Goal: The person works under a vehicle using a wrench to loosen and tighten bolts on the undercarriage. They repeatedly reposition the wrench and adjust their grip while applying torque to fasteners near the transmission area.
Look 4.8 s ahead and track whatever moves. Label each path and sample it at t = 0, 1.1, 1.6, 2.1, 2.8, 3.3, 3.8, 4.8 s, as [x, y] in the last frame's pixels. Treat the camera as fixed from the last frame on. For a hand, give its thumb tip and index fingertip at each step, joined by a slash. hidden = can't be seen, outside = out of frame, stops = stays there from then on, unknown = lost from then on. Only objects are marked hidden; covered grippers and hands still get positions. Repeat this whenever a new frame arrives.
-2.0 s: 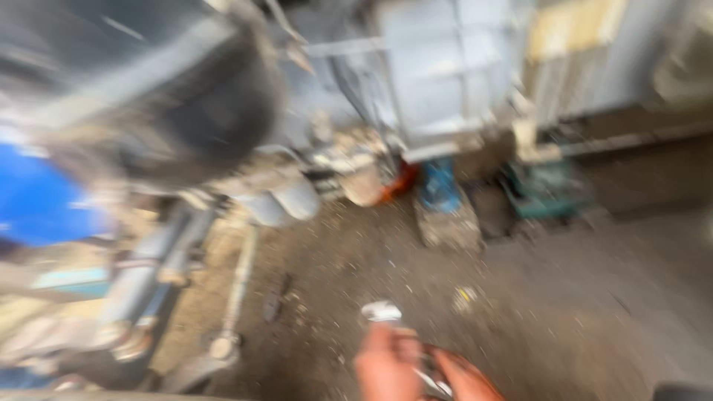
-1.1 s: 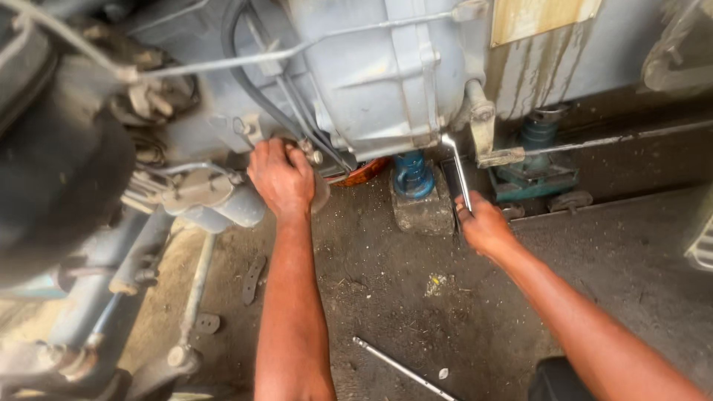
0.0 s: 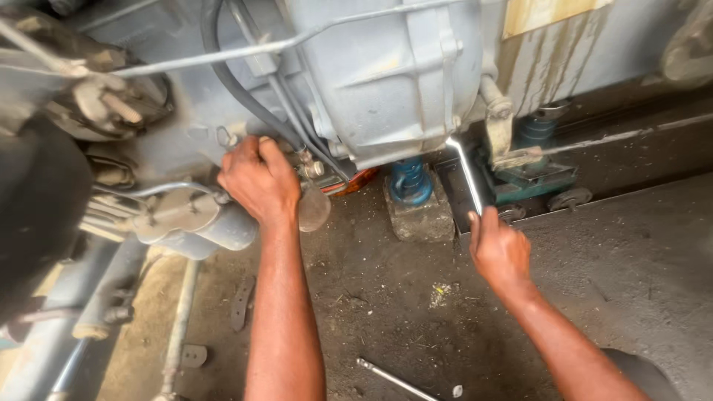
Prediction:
silver offset ring wrench: [475, 195] [468, 190] [463, 178] [440, 238] [396, 350] [396, 328] [401, 319] [394, 330]
left hand: [265, 137]/[267, 137] [252, 144]/[256, 146] unknown
right hand: [476, 225]/[488, 227] [460, 173]/[462, 169] [450, 166]/[456, 163] [448, 142]/[458, 136] [448, 137]/[446, 146] [447, 142]/[459, 134] stops

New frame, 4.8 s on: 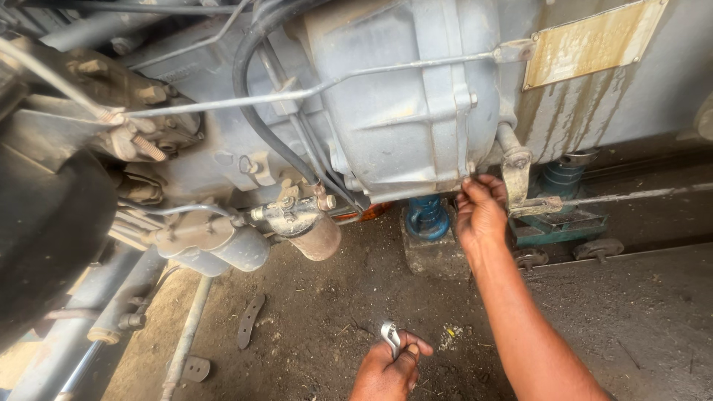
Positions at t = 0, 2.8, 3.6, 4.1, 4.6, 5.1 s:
silver offset ring wrench: [394, 376] [401, 338] [405, 341] [404, 346] [404, 343] [405, 341]

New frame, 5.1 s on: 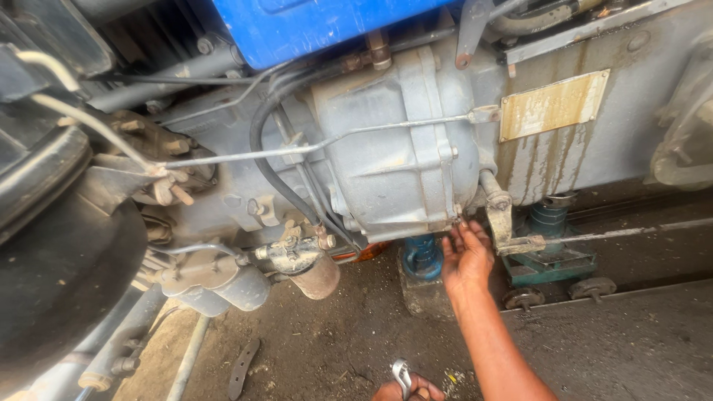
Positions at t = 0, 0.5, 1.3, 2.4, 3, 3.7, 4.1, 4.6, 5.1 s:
silver offset ring wrench: [404, 387] [404, 391] [406, 395] outside outside outside outside [479, 268] [476, 262]
small metal bolt: [460, 219] [460, 219] [461, 218] [461, 222] [469, 329] [444, 298] hidden hidden hidden
left hand: [425, 386]/[433, 397] [420, 389]/[430, 400] [424, 390]/[434, 400] [425, 393]/outside outside outside [380, 359]/[393, 350] [432, 372]/[432, 360] [442, 376]/[441, 364]
right hand: [462, 226]/[468, 220] [461, 226]/[473, 218] [461, 225]/[475, 217] [465, 223]/[474, 220] [466, 316]/[469, 311] [454, 301]/[460, 295] outside [477, 289]/[475, 276] [464, 269]/[467, 262]

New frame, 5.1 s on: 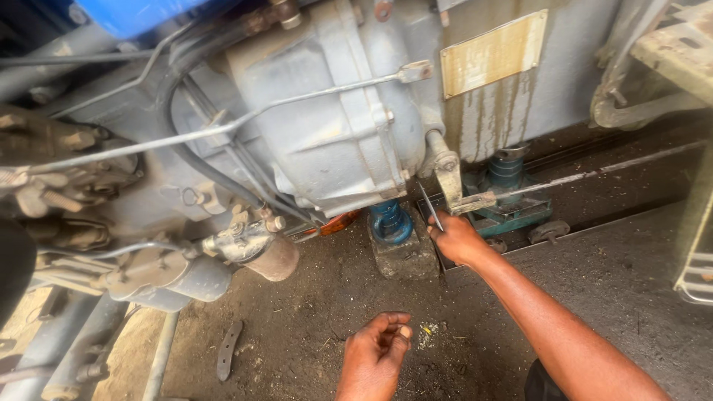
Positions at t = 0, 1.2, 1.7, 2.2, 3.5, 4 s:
right hand: [427, 228]/[430, 222] [427, 225]/[445, 222] [434, 223]/[445, 221] [426, 221]/[438, 215] [411, 201]/[421, 209] [415, 183]/[418, 178]

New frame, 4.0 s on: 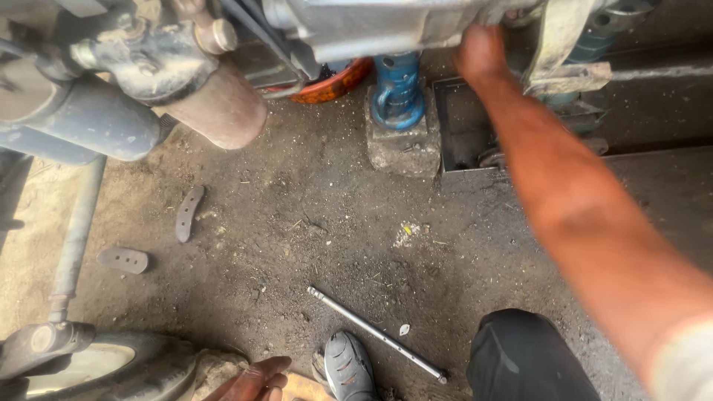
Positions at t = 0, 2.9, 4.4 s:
left hand: [271, 375]/[276, 358] [297, 359]/[299, 359] [307, 351]/[324, 352]
right hand: [448, 43]/[454, 36] [468, 3]/[466, 13] [465, 19]/[476, 7]

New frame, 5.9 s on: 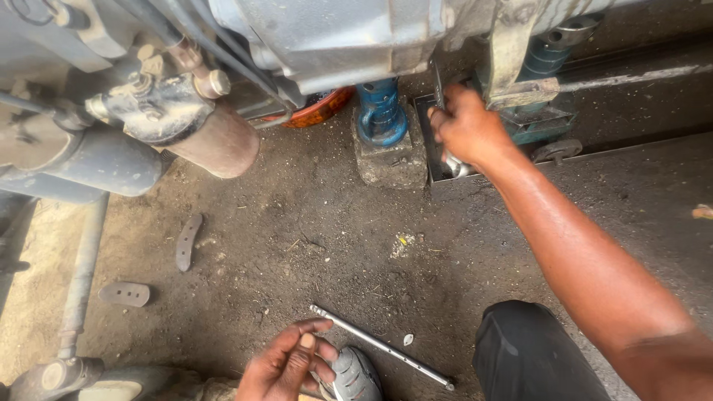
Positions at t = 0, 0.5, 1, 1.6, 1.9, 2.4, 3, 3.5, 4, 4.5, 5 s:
silver offset ring wrench: [442, 108] [444, 113] [433, 104] [442, 116] [443, 116] [446, 116] [449, 117] [423, 168] [394, 228] [360, 297] [359, 314]
left hand: [311, 346]/[325, 326] [319, 353]/[328, 335] [312, 356]/[323, 343] [310, 356]/[313, 343] [317, 369]/[326, 352] [319, 380]/[327, 362] [333, 364]/[336, 354] [333, 366]/[341, 353] [339, 362]/[339, 335] [362, 332]/[370, 341] [358, 346]/[363, 353]
right hand: [435, 115]/[441, 100] [430, 98]/[440, 96] [428, 76]/[435, 71] [433, 90]/[437, 92] [421, 36]/[426, 37] [423, 45]/[425, 44] [438, 78]/[431, 77] [429, 64]/[432, 65] [442, 68]/[432, 79] [399, 147]/[383, 148] [433, 45]/[430, 41]

